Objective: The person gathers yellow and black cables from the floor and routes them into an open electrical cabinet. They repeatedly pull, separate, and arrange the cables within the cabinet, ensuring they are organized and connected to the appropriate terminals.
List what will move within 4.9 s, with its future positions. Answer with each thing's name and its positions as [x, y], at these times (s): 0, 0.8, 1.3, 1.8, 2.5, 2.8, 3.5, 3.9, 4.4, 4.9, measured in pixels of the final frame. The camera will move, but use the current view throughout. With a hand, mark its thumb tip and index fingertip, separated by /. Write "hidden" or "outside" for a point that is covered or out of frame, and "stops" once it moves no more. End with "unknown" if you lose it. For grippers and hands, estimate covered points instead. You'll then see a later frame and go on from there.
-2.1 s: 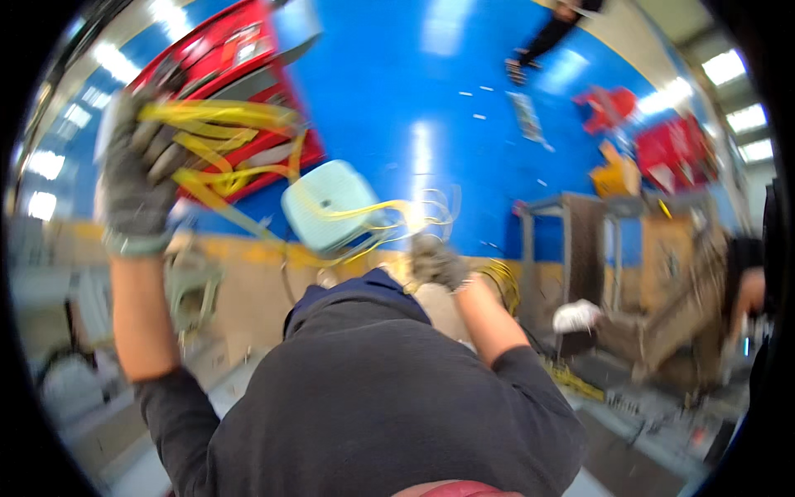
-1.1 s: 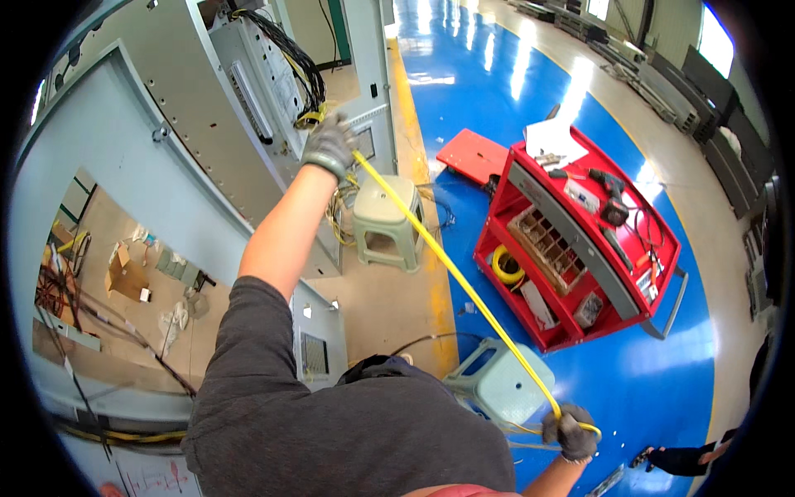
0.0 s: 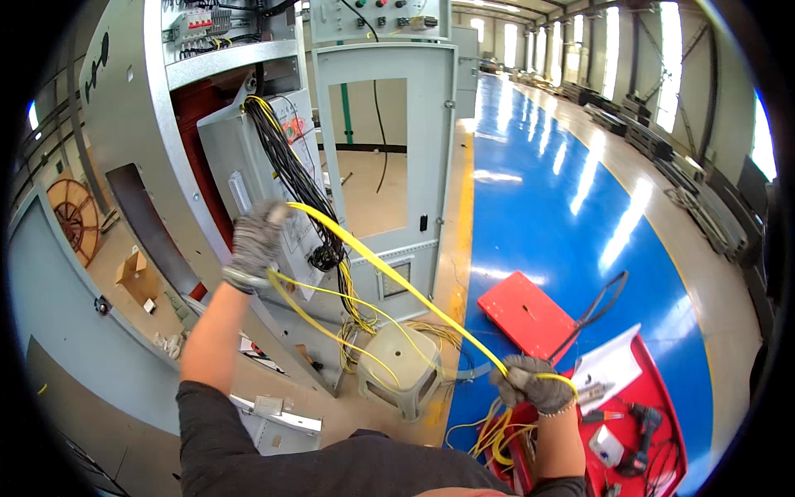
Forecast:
bunch of long yellow cables: [397, 278] [463, 139] [446, 153] [416, 118] [478, 35] [369, 41] [362, 191] [409, 164] [511, 328] outside
left hand: [288, 208]/[289, 213] [378, 229]/[369, 196] [420, 147]/[416, 160] [296, 94]/[298, 105] [336, 10]/[332, 21] [319, 56]/[316, 66] [319, 102]/[318, 107] [346, 102]/[332, 105] [499, 324]/[526, 307] [510, 495]/[509, 496]
right hand: [516, 368]/[493, 378] [485, 126]/[482, 132] [478, 161]/[475, 178] [518, 161]/[520, 163] [493, 59]/[490, 57] [462, 89]/[459, 91] [555, 282]/[558, 285] [561, 198]/[552, 203] [519, 331]/[515, 337] unknown

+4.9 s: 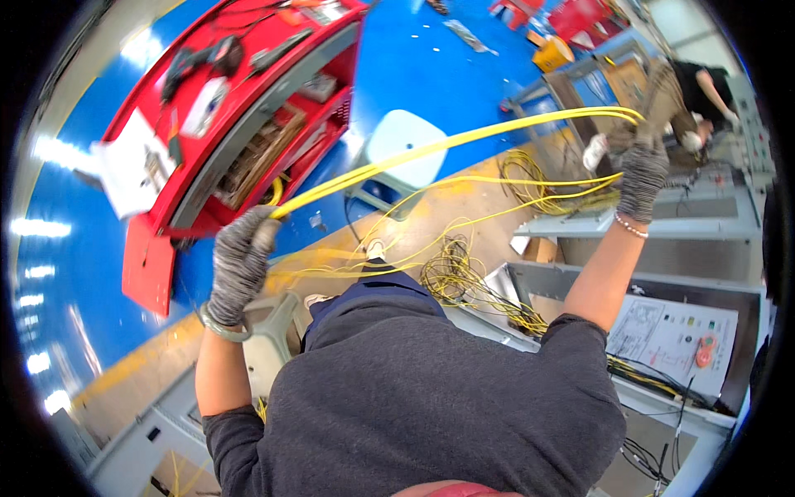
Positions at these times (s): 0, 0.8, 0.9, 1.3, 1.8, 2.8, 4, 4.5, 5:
bunch of long yellow cables: [460, 139] [608, 151] [580, 132] [605, 117] [676, 231] [723, 342] [678, 418] [679, 423] [709, 347]
left hand: [276, 226]/[280, 219] [422, 63]/[423, 70] [441, 38]/[441, 44] [622, 89]/[617, 88] [679, 211]/[676, 213] [612, 272]/[608, 276] [595, 276]/[588, 280] stops
right hand: [630, 130]/[637, 120] [648, 269]/[648, 267] [615, 262]/[607, 258] [523, 299]/[523, 301] [668, 243]/[668, 244] [735, 352]/[738, 347] unknown

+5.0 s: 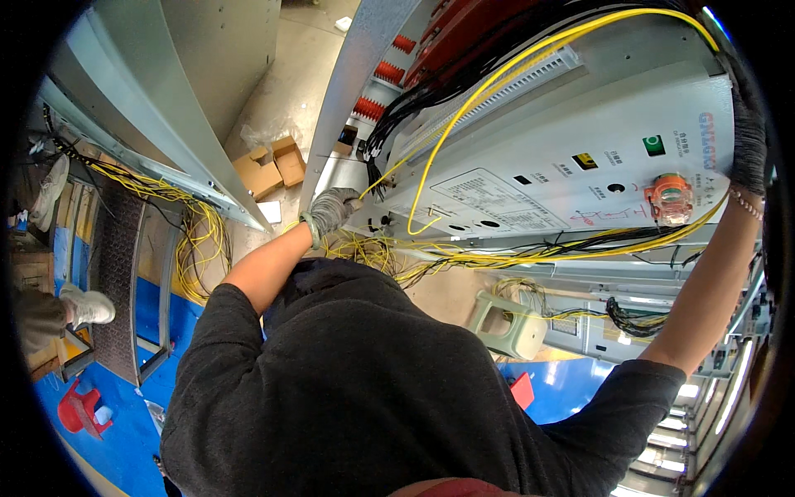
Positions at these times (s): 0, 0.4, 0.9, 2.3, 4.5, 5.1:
bunch of long yellow cables: [602, 21] [613, 17] outside [694, 27] [514, 70] [510, 66]
left hand: [362, 203]/[357, 198] [367, 197]/[370, 189] [450, 78]/[465, 81] unknown

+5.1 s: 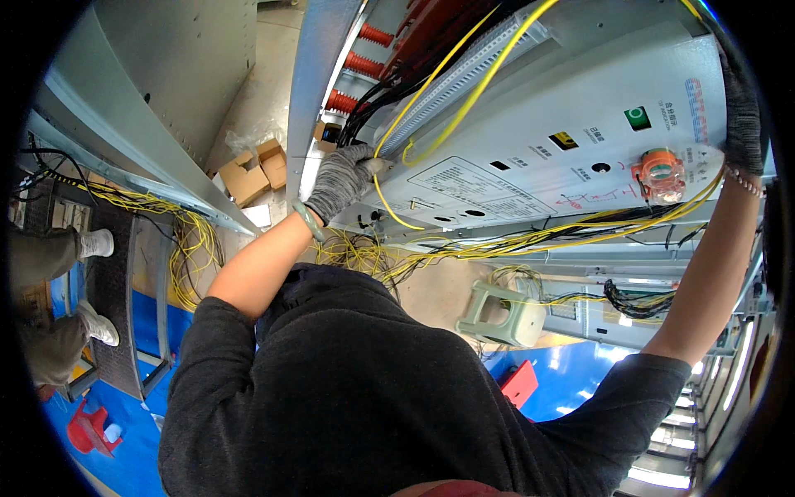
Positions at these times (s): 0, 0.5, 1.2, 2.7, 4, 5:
bunch of long yellow cables: [484, 50] [496, 46] outside [719, 84] [580, 211] [647, 283]
left hand: [383, 162]/[378, 155] [363, 178]/[353, 170] unknown

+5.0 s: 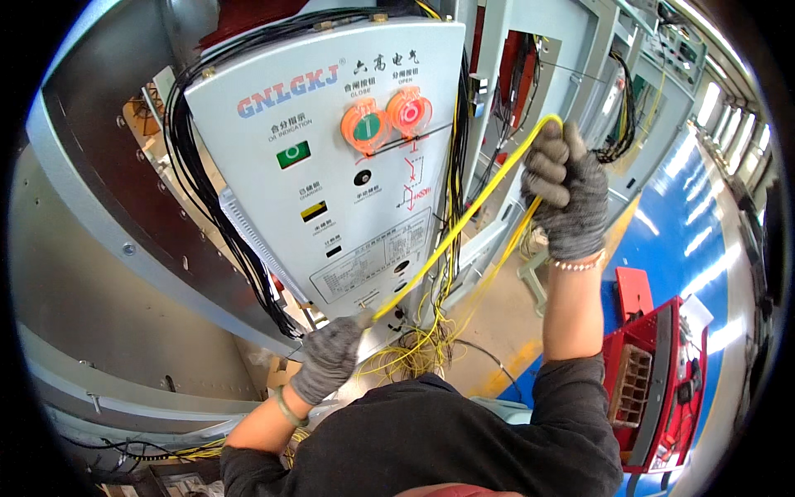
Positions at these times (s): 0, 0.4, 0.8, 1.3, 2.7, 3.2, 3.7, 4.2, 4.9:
bunch of long yellow cables: [503, 174] outside outside outside [399, 0] outside outside outside outside
black and yellow wiring harness: [457, 168] [457, 168] [457, 168] [457, 168] [457, 168] [457, 168] [448, 136] [451, 132] [449, 128]
left hand: [358, 333]/[374, 310] [207, 283]/[187, 241] outside outside [391, 13]/[356, 16] [395, 2]/[365, 3] [410, 4]/[386, 13] [413, 0]/[382, 3] outside/[408, 5]
right hand: [571, 121]/[547, 127] outside outside outside [427, 9]/[426, 8] [448, 2]/outside [441, 8]/[441, 0] [445, 4]/outside [432, 9]/outside

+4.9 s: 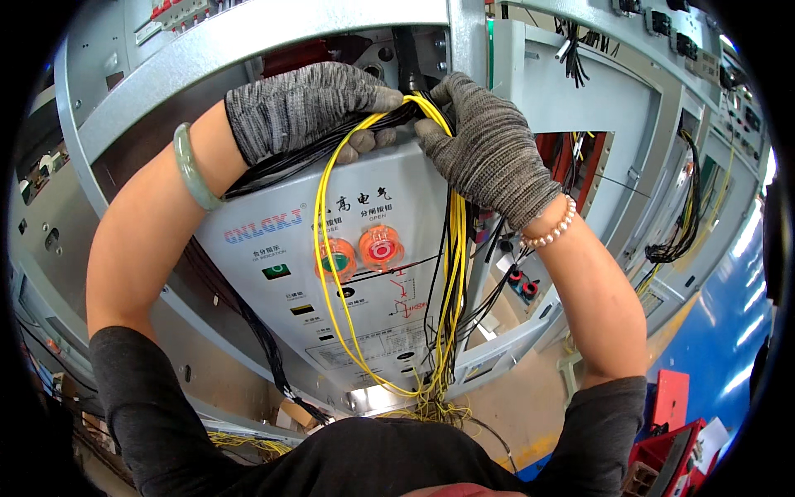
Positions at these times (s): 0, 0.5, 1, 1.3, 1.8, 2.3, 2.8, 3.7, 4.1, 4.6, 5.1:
bunch of long yellow cables: [400, 103] [403, 114] [400, 119] [402, 118] [403, 123] [401, 125] [402, 124] [405, 121] [399, 117] [394, 94] [404, 103]
black and yellow wiring harness: [455, 248] [446, 228] [430, 226] [431, 226] [430, 221] [427, 217] [428, 219] [431, 216] [424, 220] [415, 225] [430, 254]
left hand: [397, 101]/[389, 128] [399, 114]/[379, 128] [389, 120]/[385, 114] [389, 123]/[384, 113] [388, 127]/[381, 99] [388, 126]/[383, 103] [391, 129]/[386, 108] [391, 125]/[386, 116] [385, 116]/[377, 129] [383, 96]/[359, 123] [400, 100]/[381, 122]
right hand: [423, 127]/[442, 106] [436, 103]/[434, 105] [428, 121]/[418, 106] [430, 106]/[417, 82] [430, 111]/[415, 91] [423, 123]/[425, 103] [425, 119]/[418, 104] [467, 122]/[458, 109] [454, 132]/[447, 121] [401, 129]/[401, 131] [373, 128]/[398, 153]

